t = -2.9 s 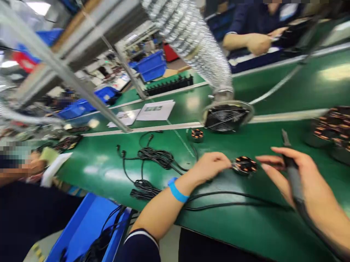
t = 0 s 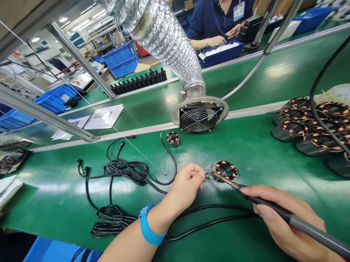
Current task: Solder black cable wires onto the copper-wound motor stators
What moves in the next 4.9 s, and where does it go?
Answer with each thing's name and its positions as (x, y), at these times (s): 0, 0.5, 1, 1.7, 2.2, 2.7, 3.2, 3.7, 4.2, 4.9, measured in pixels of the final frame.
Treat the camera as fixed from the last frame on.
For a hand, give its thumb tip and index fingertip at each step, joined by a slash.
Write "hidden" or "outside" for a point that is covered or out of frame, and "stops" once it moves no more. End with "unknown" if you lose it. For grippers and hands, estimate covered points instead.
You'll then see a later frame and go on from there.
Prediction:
soldering iron: (284, 215) hidden hidden (240, 187) (241, 188) (233, 181) (288, 227) (282, 240) (282, 239) (243, 194)
bundled black cable: (129, 170) (128, 170) (127, 171) (123, 174) (122, 178) (127, 175) (128, 175) (132, 174) (133, 174) (130, 175)
left hand: (203, 174)/(204, 177) (203, 174)/(204, 176) (205, 173)/(204, 175) (204, 171)/(204, 174) (208, 176)/(211, 182) (201, 172)/(203, 178) stops

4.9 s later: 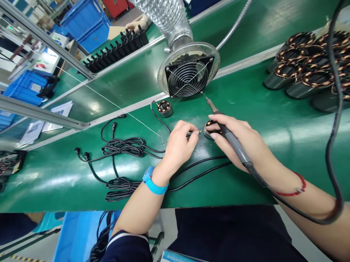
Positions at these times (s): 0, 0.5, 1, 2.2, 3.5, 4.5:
soldering iron: (232, 140) (232, 141) (236, 142) (276, 179) (240, 140) (226, 139)
thin silver solder wire: (131, 116) (137, 110) (135, 121) stops
left hand: (195, 131)/(198, 136) (201, 133)/(206, 135) (195, 136)/(200, 139) (198, 140)/(199, 141) (198, 139)/(200, 140) (201, 132)/(195, 136)
right hand: (213, 133)/(207, 117) (208, 134)/(209, 115) (216, 137)/(207, 123) (240, 162)/(236, 159) (218, 134)/(206, 121) (209, 138)/(205, 119)

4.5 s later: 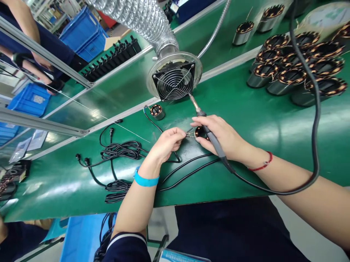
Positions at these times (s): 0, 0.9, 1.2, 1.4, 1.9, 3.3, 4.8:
soldering iron: (211, 137) (210, 138) (211, 135) (210, 136) (213, 132) (278, 120) hidden
copper-wound motor stator: (201, 134) (200, 134) (199, 135) (200, 136) (198, 136) (162, 124) (72, 57)
copper-wound motor stator: (157, 111) (157, 111) (157, 111) (157, 111) (157, 111) (154, 112) (58, 47)
bundled black cable: (122, 151) (122, 150) (124, 150) (123, 150) (121, 152) (109, 156) (109, 149)
left hand: (190, 132)/(184, 136) (186, 131)/(183, 133) (189, 131)/(185, 133) (192, 129)/(188, 134) (187, 130)/(185, 136) (157, 115)/(158, 115) (115, 154)/(118, 143)
right hand: (197, 137)/(190, 119) (197, 133)/(189, 122) (197, 133)/(191, 119) (198, 133)/(191, 119) (197, 135)/(193, 121) (242, 115)/(235, 99) unknown

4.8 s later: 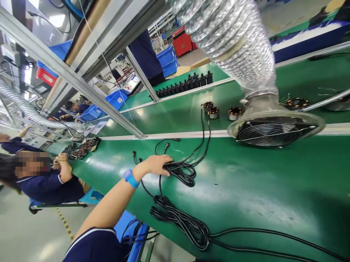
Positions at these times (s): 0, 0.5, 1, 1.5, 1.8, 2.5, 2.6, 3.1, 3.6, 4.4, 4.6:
bundled black cable: (179, 171) (155, 94) (172, 109) stops
copper-wound motor stator: (235, 113) (235, 113) (235, 113) (219, 114) (220, 117) (222, 121) (220, 122) hidden hidden (210, 125) (226, 130)
copper-wound motor stator: hidden hidden (243, 109) (243, 109) (243, 109) (243, 109) (243, 109) (238, 110) (242, 110) (221, 116) hidden
left hand: (168, 169)/(171, 159) (140, 91)/(137, 83) (176, 169)/(177, 169) (211, 120)/(214, 110) (209, 110)/(202, 106) (212, 119)/(211, 111) (211, 119)/(209, 108) (224, 120)/(224, 102) (231, 116)/(225, 106) (208, 118)/(211, 116) unknown

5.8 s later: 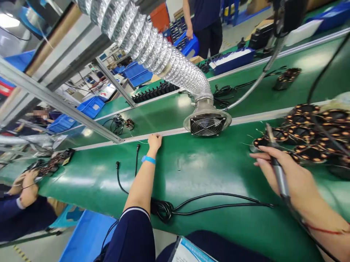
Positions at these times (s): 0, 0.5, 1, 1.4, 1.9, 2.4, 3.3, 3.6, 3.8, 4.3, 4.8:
soldering iron: (279, 171) (258, 160) (235, 181) (236, 180) (236, 178) (239, 178) (289, 180) (289, 182) (288, 182) (280, 180) (279, 182)
bundled black cable: (161, 210) (161, 210) (161, 210) (161, 210) (161, 210) (161, 210) (146, 199) (146, 198) stops
copper-wound motor stator: (259, 146) (248, 150) (222, 172) (224, 170) (225, 171) (228, 169) (243, 159) stops
thin silver solder wire: (134, 141) (150, 154) (156, 147) (165, 146) (171, 152) (171, 152) (171, 152) (171, 152) (171, 152) (180, 149) (185, 144)
left hand: (163, 136)/(160, 135) (190, 171)/(189, 175) (208, 159)/(208, 163) (214, 163)/(213, 165) (218, 171)/(211, 175) (223, 180)/(213, 184) (225, 183)/(217, 182) (229, 182)/(215, 179) (228, 181)/(216, 179) (234, 167)/(229, 178) (252, 175)/(243, 184)
right hand: (259, 160)/(257, 148) (247, 151)/(244, 147) (222, 176)/(219, 165) (222, 176)/(219, 162) (222, 175)/(220, 163) (224, 174)/(223, 161) (260, 167)/(264, 154) (258, 171)/(262, 157) (257, 171)/(261, 157) (250, 171)/(255, 154) (248, 174)/(256, 157)

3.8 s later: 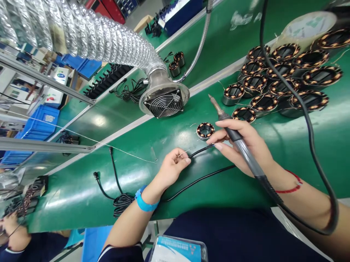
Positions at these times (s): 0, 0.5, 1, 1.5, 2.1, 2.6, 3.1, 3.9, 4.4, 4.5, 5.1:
soldering iron: (241, 146) (236, 144) (233, 148) (219, 140) (225, 150) (221, 154) (220, 152) (218, 151) (205, 140) (204, 141) (232, 158)
copper-wound motor stator: (205, 131) (205, 131) (205, 131) (204, 132) (192, 137) stops
thin silver solder wire: (129, 154) (135, 146) (134, 140) (135, 141) (137, 138) (138, 141) (139, 141) (136, 141) (133, 136) (133, 134) (139, 138)
left hand: (194, 159)/(185, 159) (194, 145)/(195, 155) (211, 148)/(207, 158) (187, 140)/(186, 143) (183, 139)/(182, 143) (182, 138)/(182, 142) (182, 138)/(182, 142) (180, 137)/(179, 140) (182, 137)/(182, 140) (183, 138)/(184, 142) (185, 144)/(186, 148)
right hand: (214, 142)/(215, 126) (210, 143)/(211, 123) (208, 148)/(209, 129) (207, 139)/(204, 121) (209, 148)/(203, 140) (206, 151)/(198, 147) (208, 151)/(198, 144) (197, 143)/(190, 127) (187, 138)/(186, 122) (187, 138)/(185, 122) (211, 150)/(207, 137)

